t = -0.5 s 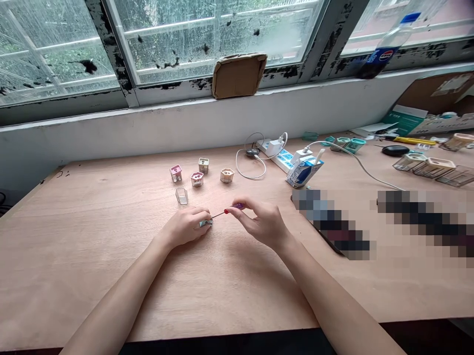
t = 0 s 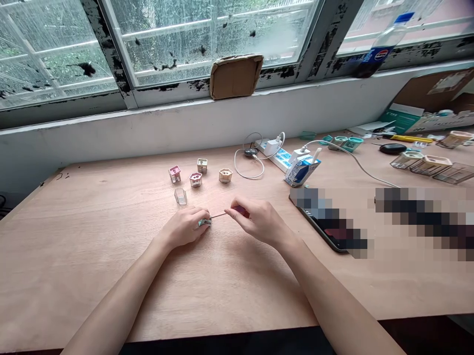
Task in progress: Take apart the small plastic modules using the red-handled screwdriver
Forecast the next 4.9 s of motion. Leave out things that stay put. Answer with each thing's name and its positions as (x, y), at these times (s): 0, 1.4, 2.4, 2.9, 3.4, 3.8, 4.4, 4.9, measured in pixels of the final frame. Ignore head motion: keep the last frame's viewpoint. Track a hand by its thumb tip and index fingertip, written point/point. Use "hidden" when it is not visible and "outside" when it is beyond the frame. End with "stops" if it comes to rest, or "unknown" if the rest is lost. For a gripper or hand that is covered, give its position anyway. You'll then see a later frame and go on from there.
red-handled screwdriver: (227, 213) (228, 212) (236, 199) (238, 200) (236, 202) (236, 202) (236, 199) (228, 202)
small teal plastic module: (204, 223) (203, 221) (176, 195) stops
left hand: (207, 223)/(209, 223) (205, 224)/(208, 219) (181, 196)/(182, 191) (185, 190)/(182, 185) (189, 193)/(183, 190) (192, 189)/(182, 187) (191, 194)/(182, 183) (144, 217)/(141, 207)
right hand: (228, 210)/(234, 216) (226, 208)/(235, 214) (238, 192)/(242, 201) (239, 192)/(241, 201) (238, 192)/(241, 201) (236, 193)/(239, 202) (238, 193)/(238, 200) (234, 203)/(230, 202)

